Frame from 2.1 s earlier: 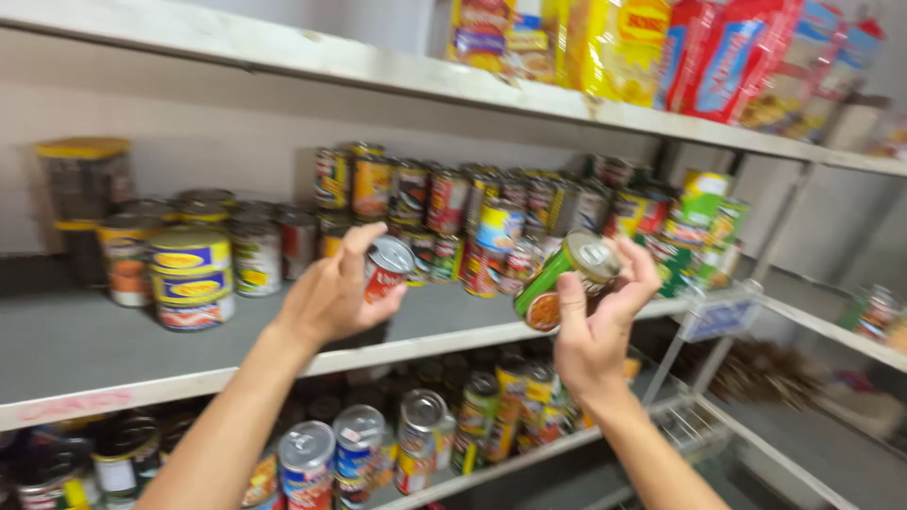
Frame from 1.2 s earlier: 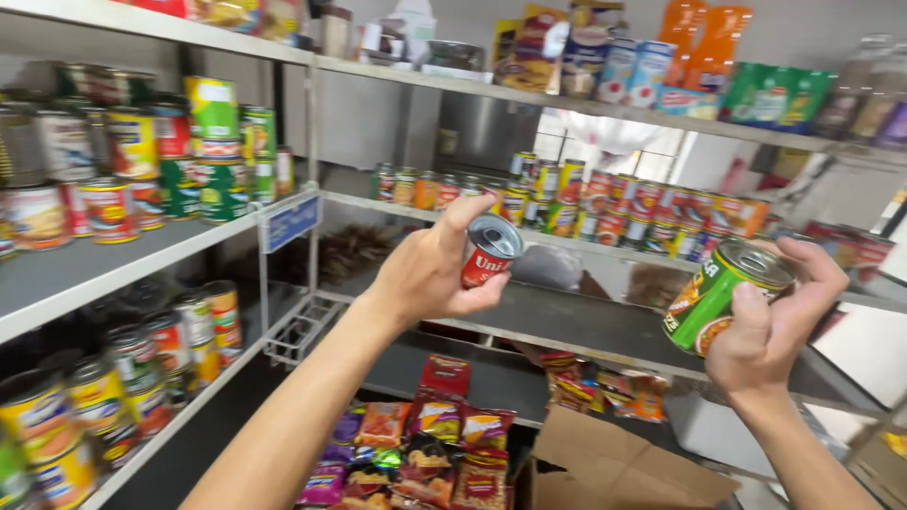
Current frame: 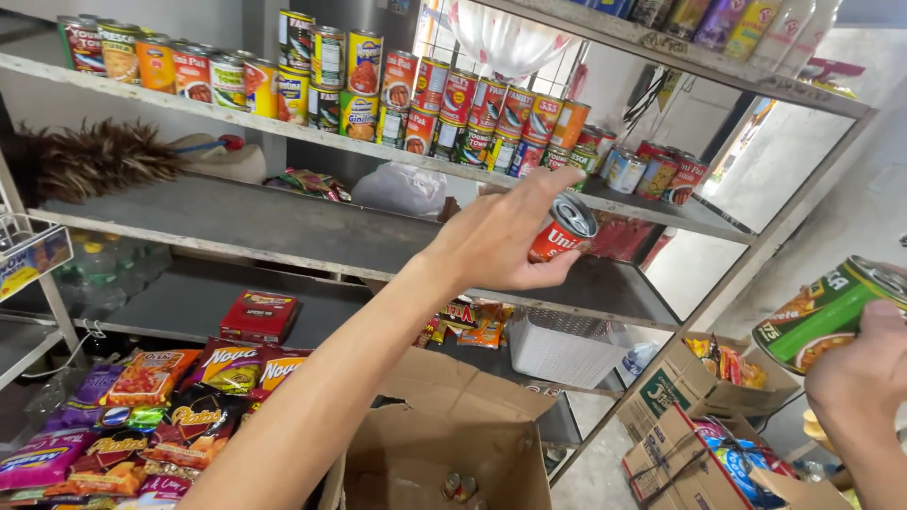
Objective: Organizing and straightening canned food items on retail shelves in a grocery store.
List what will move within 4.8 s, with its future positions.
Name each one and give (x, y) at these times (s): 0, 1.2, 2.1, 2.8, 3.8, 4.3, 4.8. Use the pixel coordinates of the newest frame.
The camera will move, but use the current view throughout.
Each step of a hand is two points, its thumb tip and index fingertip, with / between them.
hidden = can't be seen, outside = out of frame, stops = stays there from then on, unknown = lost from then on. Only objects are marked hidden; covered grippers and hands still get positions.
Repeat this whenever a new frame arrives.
red Uni-Pak squid can: (561, 231) (551, 183) (618, 179) (626, 164) (615, 157) (605, 112) (602, 115)
green Fresca tuna can: (829, 317) (668, 221) (671, 193) (664, 168) (616, 165) stops
left hand: (572, 253)/(569, 169) (567, 182)/(551, 117) (635, 179)/(624, 132) (645, 162)/(634, 125) (635, 156)/(621, 118) (628, 114)/(609, 84) (618, 115)/(613, 97)
right hand: (880, 306)/(846, 282) (683, 220)/(715, 191) (650, 197)/(684, 169) (646, 170)/(670, 145) (606, 164)/(618, 144) stops

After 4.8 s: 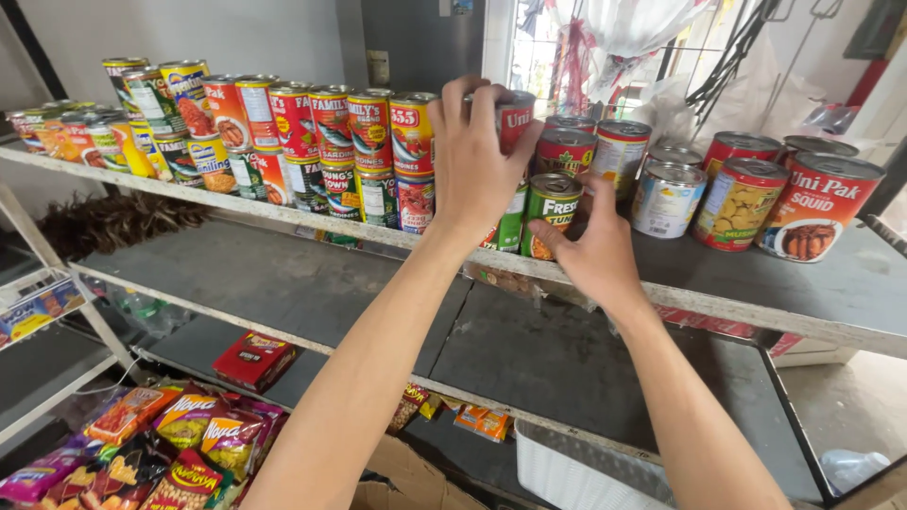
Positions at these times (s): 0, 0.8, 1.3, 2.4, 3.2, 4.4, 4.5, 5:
red Uni-Pak squid can: (513, 127) (510, 132) (510, 129) (486, 143) (493, 141) hidden hidden hidden
green Fresca tuna can: (550, 217) (541, 219) (539, 220) (516, 229) (517, 224) hidden hidden hidden
left hand: (534, 126)/(504, 95) (521, 138)/(502, 90) (520, 134)/(505, 96) (488, 180)/(470, 116) (328, 357)/(337, 314) outside outside outside
right hand: (533, 225)/(579, 176) (525, 226)/(569, 182) (522, 225)/(566, 180) (502, 228)/(558, 190) (499, 402)/(499, 379) outside outside outside

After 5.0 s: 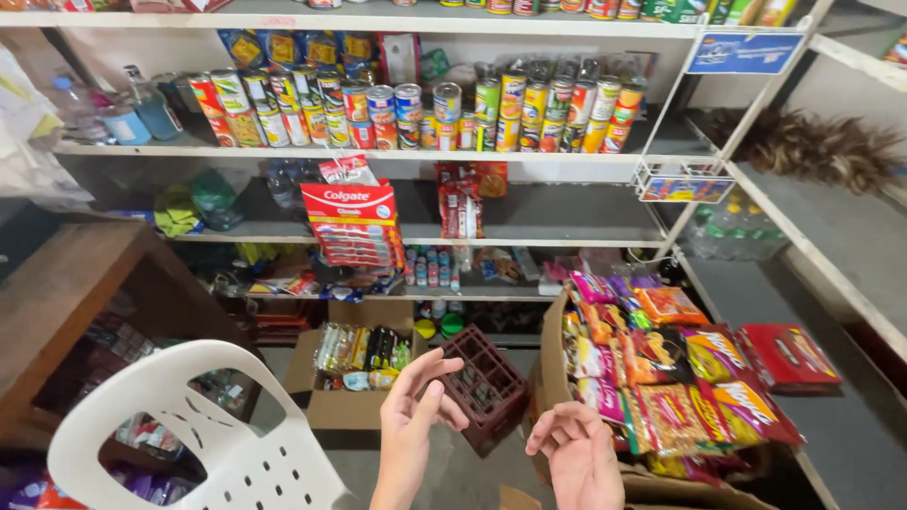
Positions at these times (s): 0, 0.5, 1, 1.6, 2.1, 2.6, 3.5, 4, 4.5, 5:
left hand: (436, 384)/(439, 351) (390, 330)/(398, 310) (378, 322)/(383, 302) (386, 255)/(389, 238) (425, 176)/(423, 161) (433, 91)/(431, 74) outside (440, 10)/outside stops
right hand: (611, 434)/(563, 411) (551, 372)/(517, 356) (527, 340)/(498, 327) (512, 270)/(484, 262) (517, 183)/(492, 180) (511, 92)/(496, 93) outside (445, 4)/outside (452, 14)/outside outside

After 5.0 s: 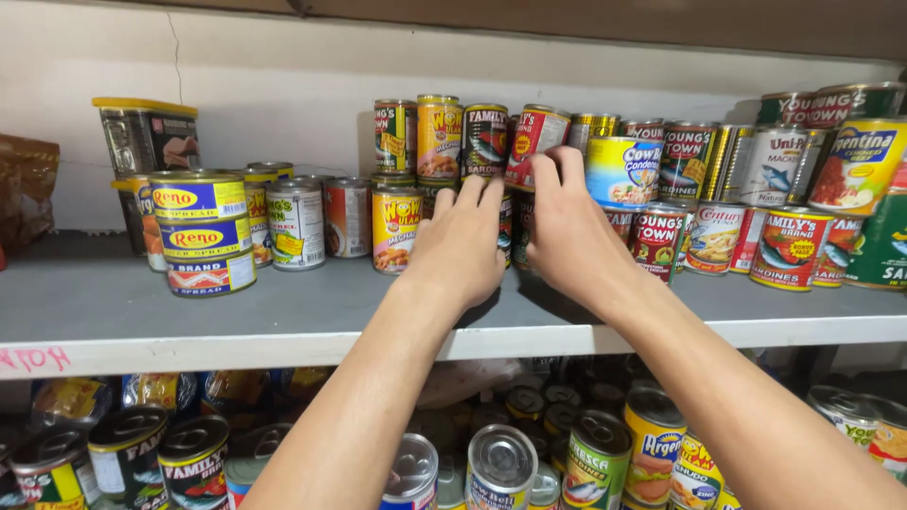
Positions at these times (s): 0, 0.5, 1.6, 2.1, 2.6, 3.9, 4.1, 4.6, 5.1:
black Family's Brand sardines can: (485, 140) (467, 173) (466, 226) (471, 241) (467, 232) hidden hidden hidden hidden
red Family's Brand sardines can: (536, 146) (522, 157) (506, 196) (528, 203) (557, 210) hidden hidden hidden hidden
left hand: (491, 257)/(496, 182) (501, 245)/(479, 196) (491, 224)/(441, 156) (498, 223)/(436, 190) (502, 180)/(462, 202) unknown
right hand: (544, 234)/(533, 162) (519, 206)/(538, 109) (520, 235)/(538, 182) (509, 229)/(550, 192) (532, 226)/(585, 195) unknown

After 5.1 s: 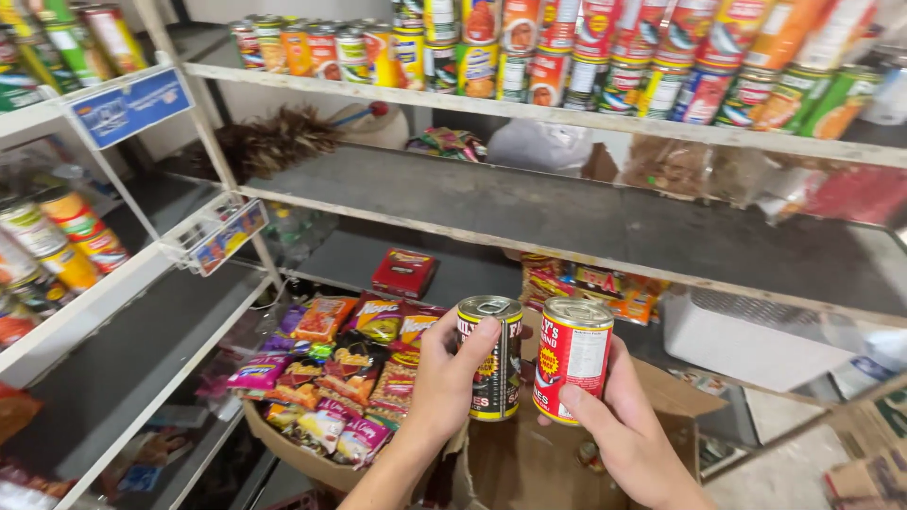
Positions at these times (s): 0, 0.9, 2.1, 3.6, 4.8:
black Family's Brand sardines can: (490, 358) (662, 348) (788, 260) (824, 232) outside
red Family's Brand sardines can: (572, 361) (740, 355) (905, 240) outside outside
left hand: (494, 322)/(509, 316) (655, 313)/(679, 334) (795, 243)/(788, 240) (822, 213)/(805, 209) outside
right hand: (570, 390)/(571, 330) (753, 388)/(741, 364) (865, 278)/(843, 259) outside outside

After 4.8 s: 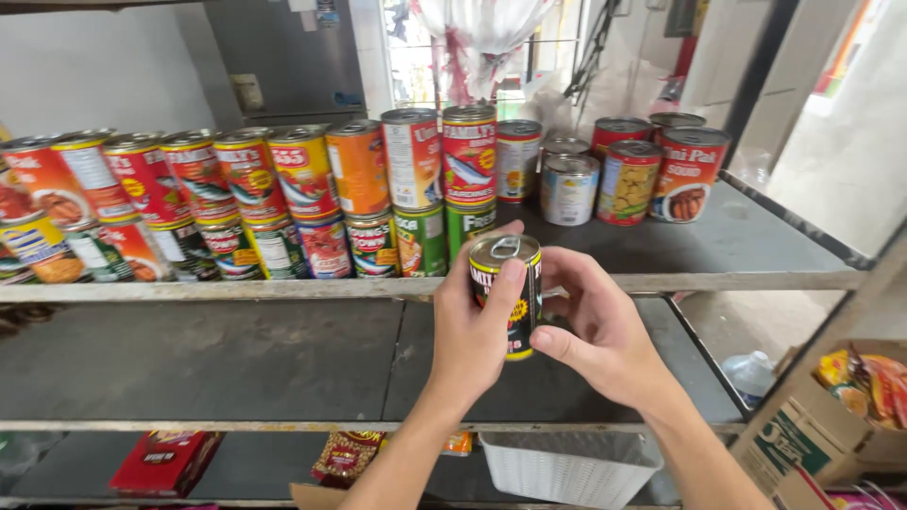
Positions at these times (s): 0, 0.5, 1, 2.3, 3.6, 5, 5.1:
black Family's Brand sardines can: (506, 296) (530, 219) (518, 225) (533, 234) hidden hidden hidden
left hand: (515, 264)/(516, 233) (514, 264)/(496, 217) (516, 304)/(503, 259) (389, 462)/(402, 426) unknown
right hand: (538, 332)/(539, 256) (527, 244)/(553, 181) (514, 249)/(539, 187) (524, 426)/(487, 404) outside outside outside

